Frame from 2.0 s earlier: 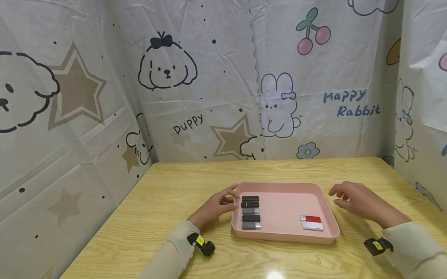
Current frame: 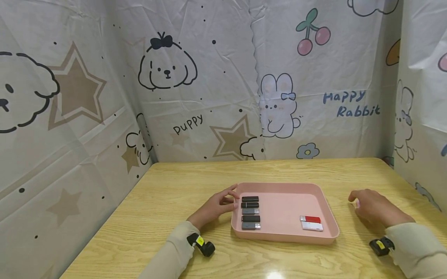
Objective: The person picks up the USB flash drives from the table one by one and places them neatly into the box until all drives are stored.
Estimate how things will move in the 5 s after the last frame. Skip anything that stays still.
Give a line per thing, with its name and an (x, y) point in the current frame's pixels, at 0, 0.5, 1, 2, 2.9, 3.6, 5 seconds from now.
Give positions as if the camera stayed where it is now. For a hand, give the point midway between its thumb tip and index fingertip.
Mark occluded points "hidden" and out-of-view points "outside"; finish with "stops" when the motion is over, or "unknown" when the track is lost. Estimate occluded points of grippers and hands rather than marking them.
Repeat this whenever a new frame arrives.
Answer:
pink USB flash drive: (357, 204) (357, 205) (354, 208) (346, 210) (346, 210) (340, 204) (315, 201)
right hand: (344, 201) (345, 204) (342, 207) (338, 208) (338, 208) (332, 203) (306, 201)

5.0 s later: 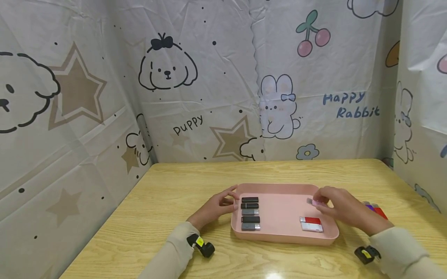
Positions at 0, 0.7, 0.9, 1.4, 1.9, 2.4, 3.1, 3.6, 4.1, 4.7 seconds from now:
pink USB flash drive: (315, 202) (310, 212) (310, 215) stops
right hand: (305, 202) (299, 212) (299, 213) (299, 215) (300, 214) (296, 216) (296, 218) (296, 219) (297, 217) (300, 212)

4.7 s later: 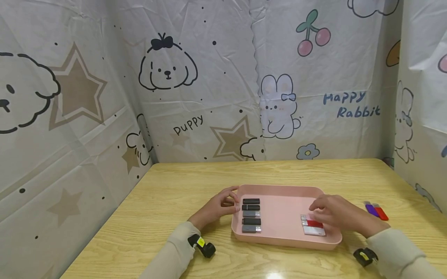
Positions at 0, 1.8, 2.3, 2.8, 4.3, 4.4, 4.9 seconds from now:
purple USB flash drive: (371, 208) (371, 208) (372, 213) (365, 206) (349, 194) (347, 193) (335, 190)
right hand: (301, 212) (353, 197) (357, 199) (356, 203) (336, 193) (334, 191) (322, 187)

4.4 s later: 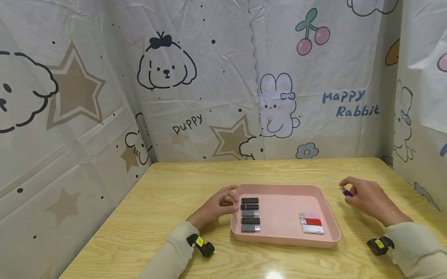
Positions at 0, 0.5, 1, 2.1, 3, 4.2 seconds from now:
purple USB flash drive: (346, 192) (334, 189) (325, 189) (309, 201) (306, 206) (306, 209)
right hand: (333, 191) (322, 187) (311, 188) (295, 199) (296, 205) (298, 207)

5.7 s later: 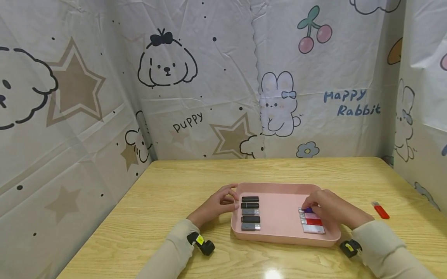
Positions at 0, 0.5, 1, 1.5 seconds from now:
right hand: (298, 206) (298, 207) (299, 204) (306, 197)

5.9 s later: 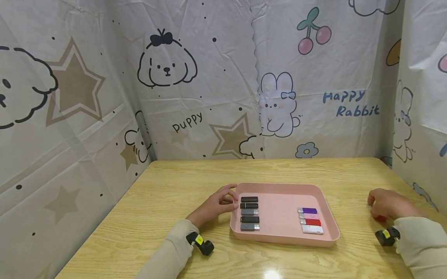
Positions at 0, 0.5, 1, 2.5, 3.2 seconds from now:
red USB flash drive: (379, 217) (379, 216) (363, 197) (329, 186) (313, 191)
right hand: (363, 207) (361, 204) (350, 196) (313, 185) (298, 192)

